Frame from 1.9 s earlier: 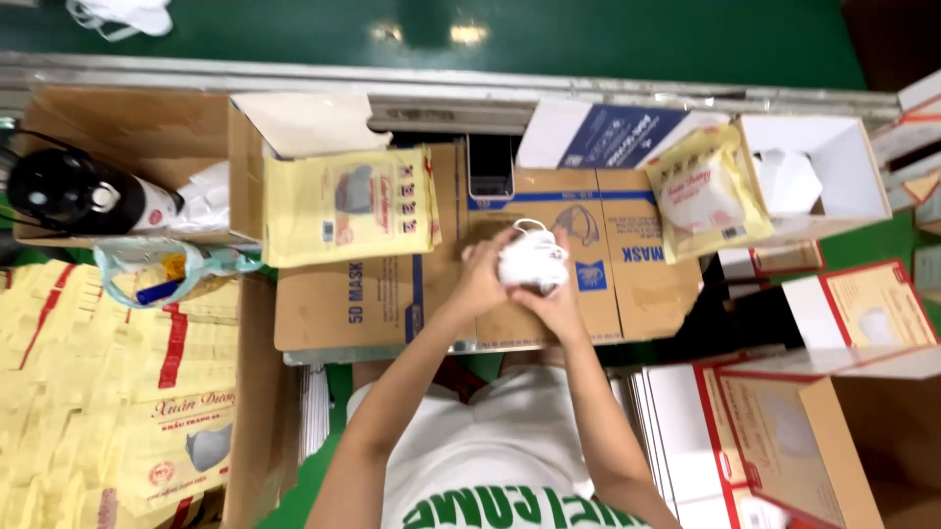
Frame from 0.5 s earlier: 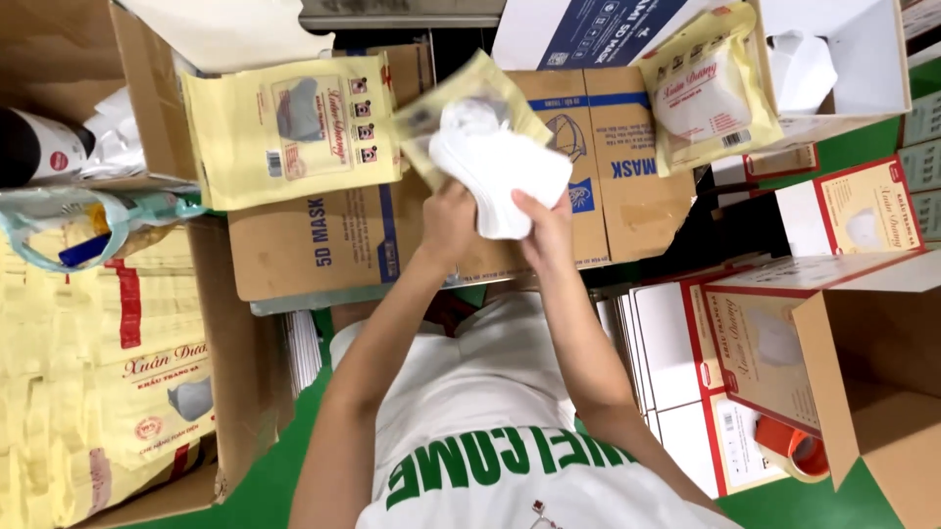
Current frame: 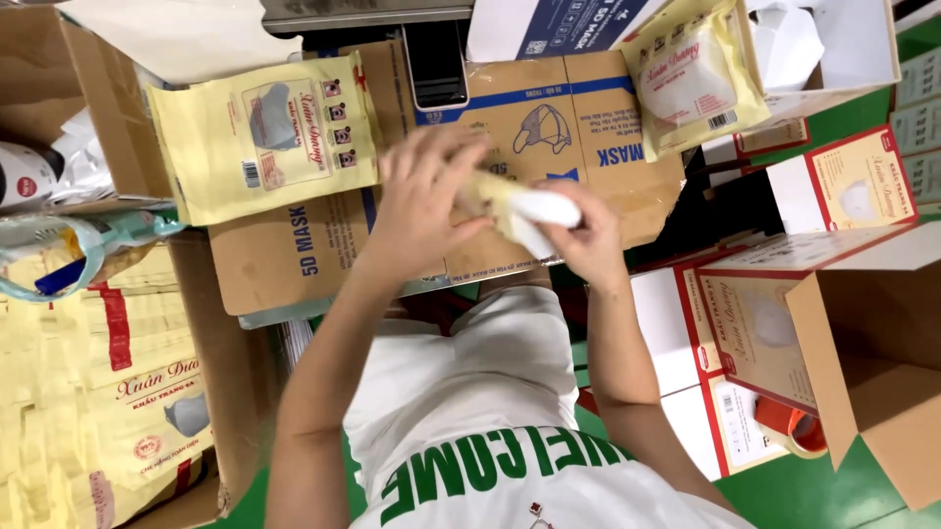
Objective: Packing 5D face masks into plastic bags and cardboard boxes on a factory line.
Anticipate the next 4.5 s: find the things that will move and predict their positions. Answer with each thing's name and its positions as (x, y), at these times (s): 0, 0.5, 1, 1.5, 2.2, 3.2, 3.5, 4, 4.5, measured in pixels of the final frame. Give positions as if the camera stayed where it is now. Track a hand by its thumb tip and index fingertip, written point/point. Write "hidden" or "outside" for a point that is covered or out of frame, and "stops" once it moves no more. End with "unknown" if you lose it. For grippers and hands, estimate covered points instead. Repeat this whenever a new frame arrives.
stack of white masks: (541, 215) (512, 224) hidden hidden hidden hidden hidden hidden hidden
yellow plastic mask bag: (497, 200) (447, 246) (457, 224) (483, 221) (669, 71) stops
left hand: (493, 213)/(479, 162) (487, 221)/(466, 205) (456, 174)/(460, 176) (471, 188)/(475, 175) (475, 193)/(468, 162) (421, 204)/(416, 179) (415, 209)/(412, 185) stops
right hand: (546, 208)/(560, 179) (523, 238)/(515, 207) (529, 215)/(534, 184) (521, 214)/(530, 191) (567, 133)/(570, 119) (493, 202)/(494, 198) stops

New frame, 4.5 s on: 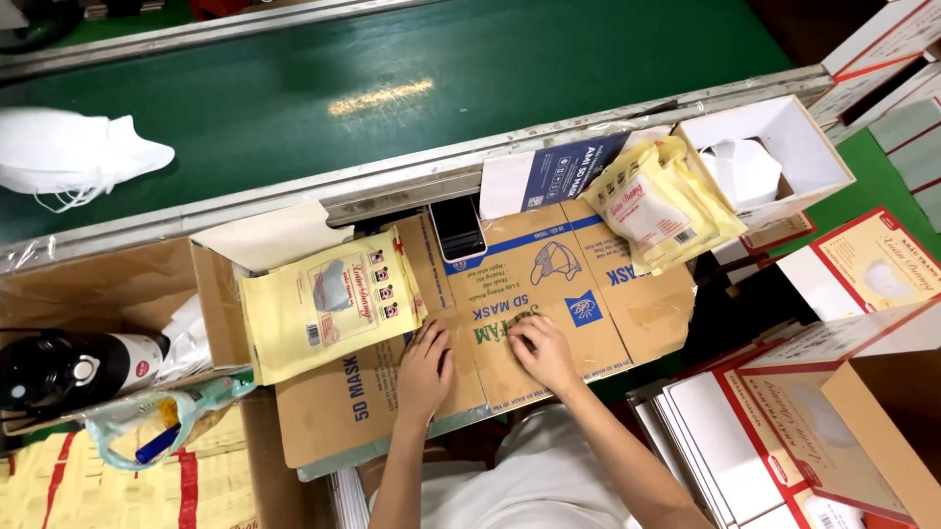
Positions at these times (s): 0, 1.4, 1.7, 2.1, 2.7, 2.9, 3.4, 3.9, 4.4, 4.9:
stack of white masks: (81, 154) (81, 154) (81, 154) (81, 154) (81, 154) (81, 154) (81, 154) (183, 104) (550, 242) (486, 310)
left hand: (449, 353)/(444, 333) (445, 354)/(441, 335) (446, 354)/(442, 334) (446, 354)/(440, 335) (444, 352)/(439, 334) (442, 351)/(438, 333) (301, 231)/(250, 195) (271, 129)/(243, 108) (533, 328)/(510, 262) (529, 357)/(487, 284)
right hand: (513, 338)/(513, 334) (510, 339)/(510, 335) (511, 340)/(511, 334) (510, 340)/(510, 335) (508, 339)/(508, 333) (506, 339)/(506, 333) (509, 335)/(508, 330) (506, 332)/(505, 328) (555, 299)/(564, 277) (507, 365)/(537, 290)

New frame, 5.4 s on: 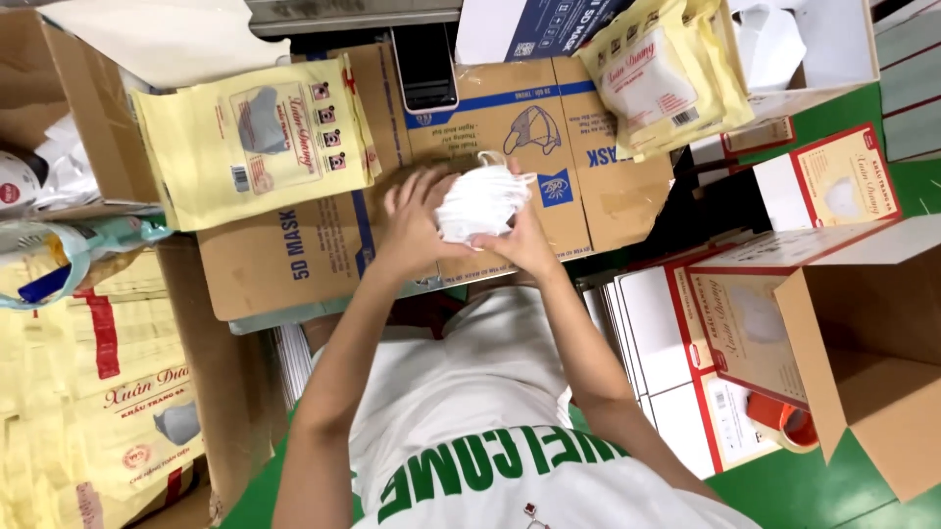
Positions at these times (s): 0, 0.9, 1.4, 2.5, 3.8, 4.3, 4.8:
stack of white masks: (482, 203) (460, 180) (504, 164) (518, 222) hidden hidden hidden
yellow plastic mask bag: (253, 141) (253, 141) (258, 140) (476, 212) (453, 232) (585, 102) (617, 69)
left hand: (478, 248)/(448, 171) (457, 214)/(452, 200) (362, 132)/(342, 122) (477, 213)/(470, 173) (475, 191)/(476, 183) (470, 180)/(445, 134) (473, 216)/(469, 181)
right hand: (472, 244)/(520, 160) (488, 206)/(497, 182) (527, 181)/(529, 165) (527, 213)/(543, 183) (506, 210)/(509, 205) (604, 130)/(640, 69) (493, 196)/(496, 177)

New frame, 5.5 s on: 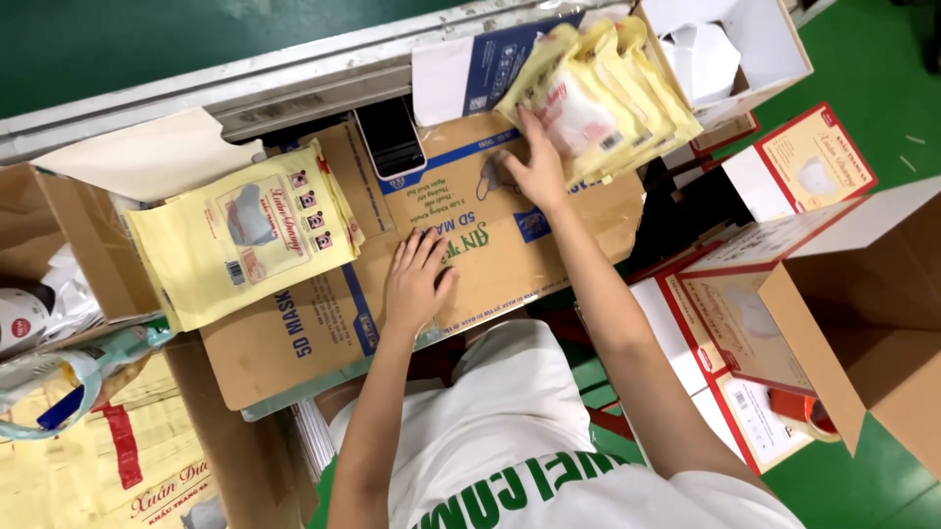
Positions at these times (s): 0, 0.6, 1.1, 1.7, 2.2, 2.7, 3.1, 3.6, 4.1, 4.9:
stack of white masks: hidden hidden hidden outside outside outside outside outside (122, 165) (442, 236)
left hand: (452, 269)/(443, 240) (453, 271)/(443, 241) (452, 273)/(442, 243) (455, 275)/(444, 246) (455, 276)/(443, 247) (454, 276)/(443, 247) (452, 275)/(441, 246) (180, 142)/(106, 92) unknown
right hand: (501, 157)/(517, 108) (465, 243)/(464, 231) (466, 244)/(464, 236) (470, 247)/(468, 239) (469, 247)/(468, 239) (469, 246)/(466, 238) (467, 246)/(465, 238) (466, 243)/(464, 236) (469, 236)/(468, 226) (466, 279)/(500, 194)

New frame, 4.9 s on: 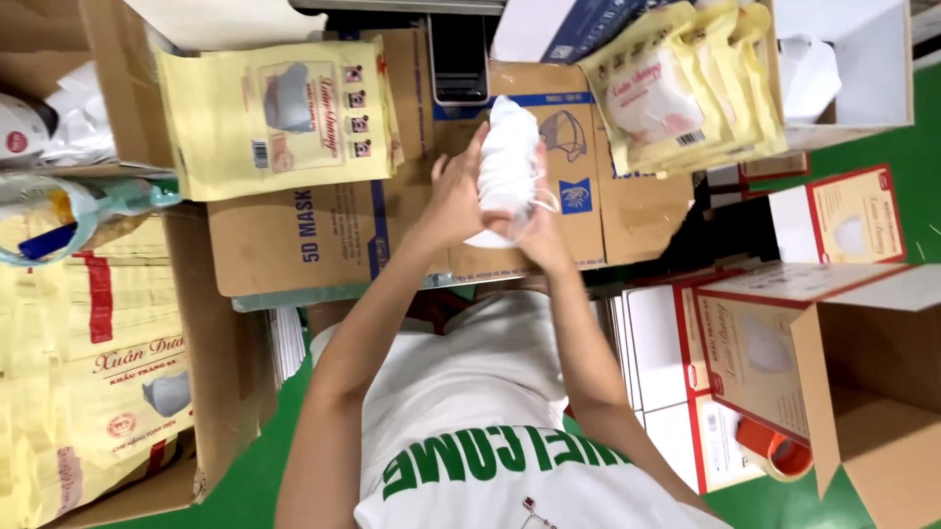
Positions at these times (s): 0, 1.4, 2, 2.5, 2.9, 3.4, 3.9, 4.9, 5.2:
stack of white masks: (507, 169) (534, 160) (529, 172) (520, 207) hidden hidden hidden hidden hidden
yellow plastic mask bag: (276, 118) (283, 123) (453, 110) (428, 217) (464, 228) (464, 222) (478, 224) (624, 89) (624, 89)
left hand: (516, 219)/(475, 124) (384, 131)/(366, 120) (485, 186)/(482, 176) (498, 214)/(486, 199) (502, 198)/(483, 191) (483, 185)/(481, 181) (484, 194)/(487, 183) unknown
right hand: (497, 225)/(559, 148) (552, 179)/(561, 157) (533, 184)/(558, 157) (523, 219)/(541, 161) (528, 235)/(519, 222) (521, 215)/(523, 206) (518, 227)/(536, 182) (472, 206)/(467, 180) (495, 196)/(498, 167)

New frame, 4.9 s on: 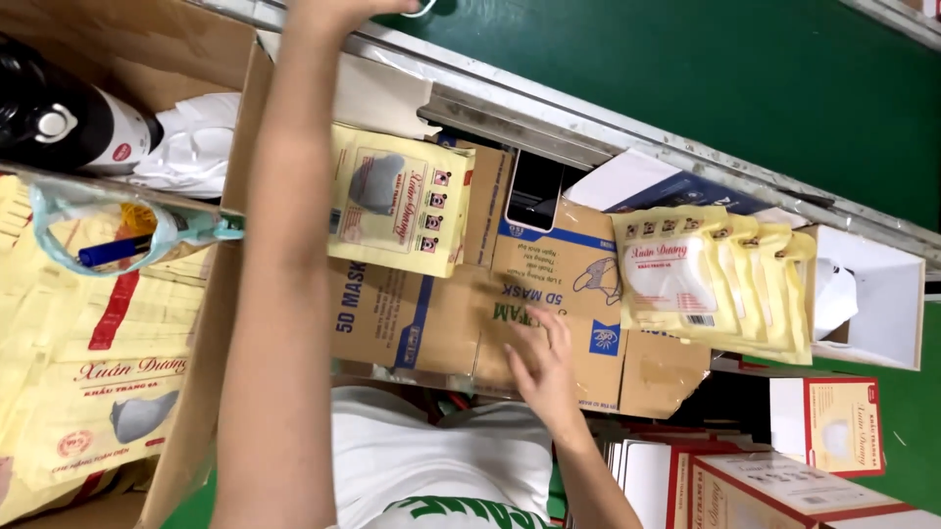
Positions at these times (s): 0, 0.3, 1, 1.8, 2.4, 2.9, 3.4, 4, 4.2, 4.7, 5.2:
stack of white masks: hidden hidden (556, 323) (544, 311) (569, 319) (575, 323) (581, 355) (572, 380) hidden hidden hidden
yellow plastic mask bag: (391, 200) (391, 200) (391, 200) (391, 200) (366, 212) (389, 228) (538, 350) (498, 415) (492, 407) (497, 418) (496, 399)
right hand: (509, 348)/(514, 325) (530, 341)/(542, 318) (542, 369)/(605, 318) (556, 343)/(559, 317) (578, 341)/(587, 327) (576, 350)/(591, 328) (582, 367)/(622, 360) (570, 408)/(585, 369) (545, 404)/(543, 386) (550, 399)/(544, 384) (552, 395)/(562, 372)

